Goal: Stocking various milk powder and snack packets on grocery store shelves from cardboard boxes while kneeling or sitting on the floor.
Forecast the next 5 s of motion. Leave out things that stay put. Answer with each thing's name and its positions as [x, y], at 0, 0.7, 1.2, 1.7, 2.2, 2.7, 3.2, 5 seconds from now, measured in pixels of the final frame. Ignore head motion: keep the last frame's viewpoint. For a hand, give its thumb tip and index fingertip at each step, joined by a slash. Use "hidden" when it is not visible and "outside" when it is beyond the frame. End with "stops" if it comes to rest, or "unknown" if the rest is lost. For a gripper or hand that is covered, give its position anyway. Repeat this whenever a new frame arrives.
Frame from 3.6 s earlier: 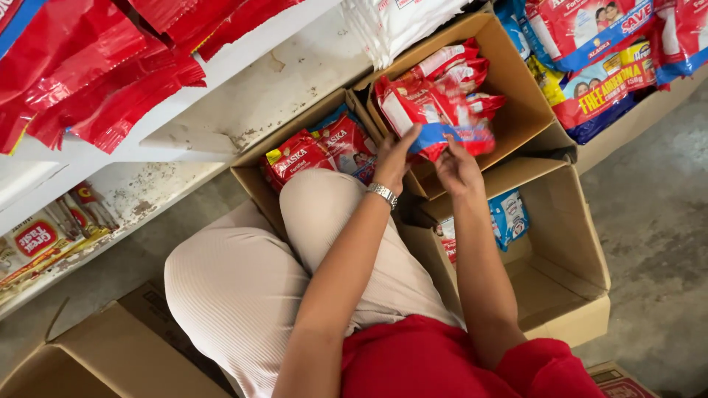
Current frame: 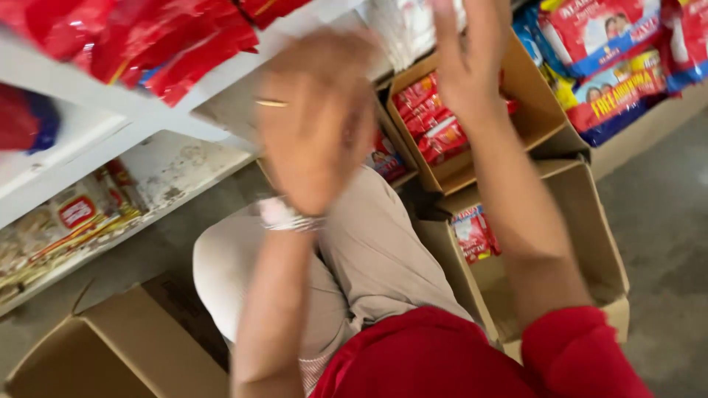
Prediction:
red Alaska milk pouch with yellow corner: [448, 138] [480, 130] [482, 128] [465, 130] [450, 131] [440, 98] stops
red, yellow and blue Free Argentina promo pack: [24, 119] [24, 119] [24, 119] [24, 119] [24, 119] outside [22, 89] [174, 171]
left hand: [360, 91]/[359, 55] [413, 137]/[411, 114] [408, 134]/[406, 118] [421, 161]/[415, 119] [367, 108]/[357, 86] outside outside [126, 190]/[112, 189]
right hand: [425, 5]/outside [436, 160]/[431, 144] [471, 152]/[465, 142] [509, 109]/[520, 109] [471, 118]/[476, 111] [411, 109]/[415, 91] [245, 138]/[231, 122] [224, 129]/[229, 130]

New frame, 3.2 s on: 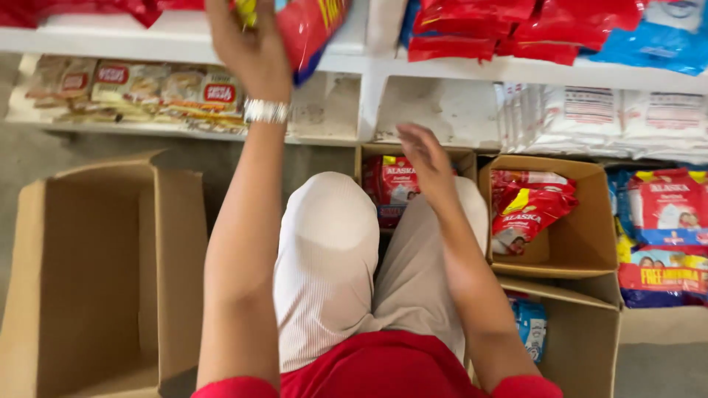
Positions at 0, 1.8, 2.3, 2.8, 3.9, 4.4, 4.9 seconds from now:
red, yellow and blue Free Argentina promo pack: [304, 28] [288, 131] [287, 130] [286, 128] [295, 112] stops
left hand: outside [256, 123]/[249, 116] unknown
right hand: [406, 145]/[402, 128] [343, 125]/[346, 128] unknown

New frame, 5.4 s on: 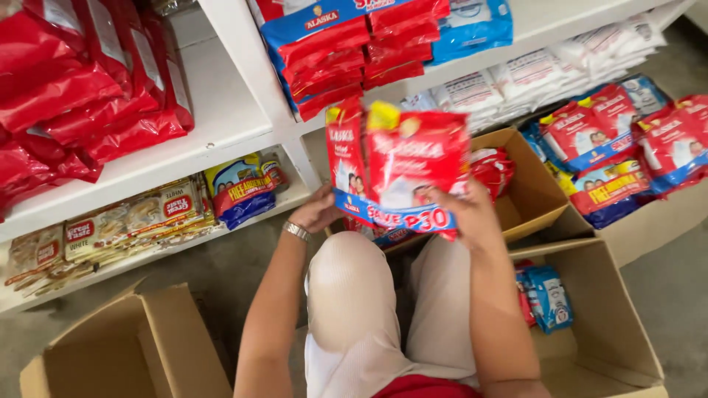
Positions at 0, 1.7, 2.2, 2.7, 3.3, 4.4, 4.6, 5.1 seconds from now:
red Alaska milk twin pack with blue Save band: [398, 168] [354, 1] outside outside outside outside outside outside
blue Bear Brand milk pouch: [473, 24] [473, 24] [473, 24] [473, 24] outside outside stops
stack of red Alaska milk twin packs: [354, 55] [354, 55] [354, 55] [354, 55] [354, 55] [338, 51] [336, 53] [363, 47]
left hand: [333, 192]/[350, 173] [296, 34]/outside [281, 31]/outside [299, 38]/outside [299, 123]/[273, 99] [303, 116]/[272, 108] [300, 115]/[273, 108] [326, 114]/[303, 102]

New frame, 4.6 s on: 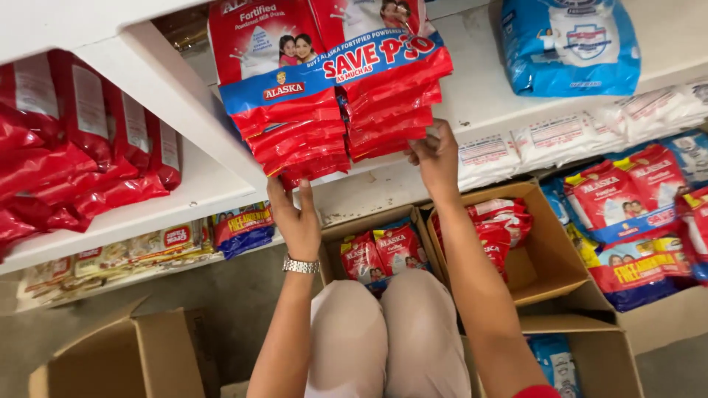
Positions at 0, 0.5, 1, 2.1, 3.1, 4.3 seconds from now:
red Alaska milk twin pack with blue Save band: [330, 50] [353, 45] [474, 16] [548, 2] outside outside
stack of red Alaska milk twin packs: [345, 127] [374, 120] [467, 100] [524, 64] [483, 53] [483, 53]
yellow, red and blue Birch Tree twin pack: hidden hidden [340, 80] [340, 80] [340, 80] [372, 57]
left hand: [304, 183]/[279, 170] [332, 183]/[309, 167] [411, 154]/[376, 128] [475, 126]/[442, 85] [429, 160]/[423, 126] [344, 189]/[342, 173]
right hand: [413, 140]/[421, 126] [438, 131]/[448, 116] [510, 114]/[518, 98] [567, 91]/[580, 71] [566, 106]/[587, 86] [345, 78]/[359, 79]

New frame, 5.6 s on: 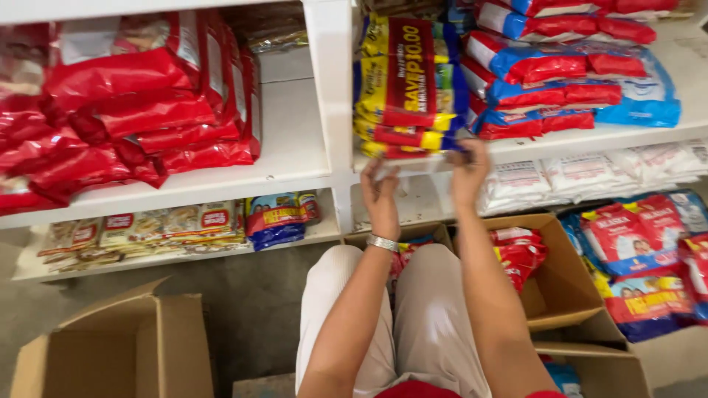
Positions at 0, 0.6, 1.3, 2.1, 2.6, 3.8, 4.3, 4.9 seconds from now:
yellow, red and blue Birch Tree twin pack: [409, 69] [423, 85] [399, 112] [393, 193] [293, 256] [263, 202] [261, 210] [253, 217]
yellow, red and blue Birch Tree twin pack: [407, 135] [419, 148] [341, 149] stops
yellow, red and blue Birch Tree twin pack: [407, 151] [420, 168] [395, 162] [365, 168] [338, 173] stops
left hand: [389, 177]/[375, 160] [389, 170]/[387, 171] [377, 168]/[366, 170] [367, 242]/[365, 220] [247, 321]/[251, 289] [230, 216]/[204, 205] [225, 238]/[211, 221] [262, 245]/[250, 231]
right hand: [452, 156]/[461, 146] [461, 160]/[464, 143] [395, 141]/[400, 99] [471, 205]/[465, 185] [357, 245]/[357, 212] [312, 201]/[322, 181] [311, 213]/[323, 190] [338, 238]/[327, 227]

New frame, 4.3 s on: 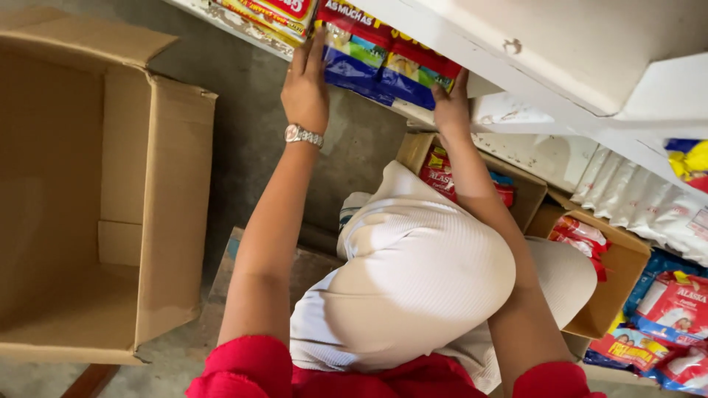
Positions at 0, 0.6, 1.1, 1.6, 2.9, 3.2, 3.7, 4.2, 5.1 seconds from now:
yellow, red and blue Birch Tree twin pack: [387, 50] [416, 79] [416, 79] [416, 79] [416, 79] hidden hidden hidden hidden
yellow, red and blue Birch Tree twin pack: [690, 160] [690, 160] outside [706, 94] [382, 88] [421, 30] [423, 33] [423, 26] [441, 51]
left hand: [323, 66]/[319, 29] [382, 114]/[382, 87] [691, 212]/outside outside [330, 136]/[307, 79] [376, 10]/outside outside [408, 59]/[417, 23] [570, 161]/[563, 142]
right hand: [433, 86]/[468, 61] [506, 177]/[505, 155] outside outside [436, 146]/[440, 112] [488, 69]/[524, 39] [482, 53]/[503, 33] [573, 119]/[583, 100] outside

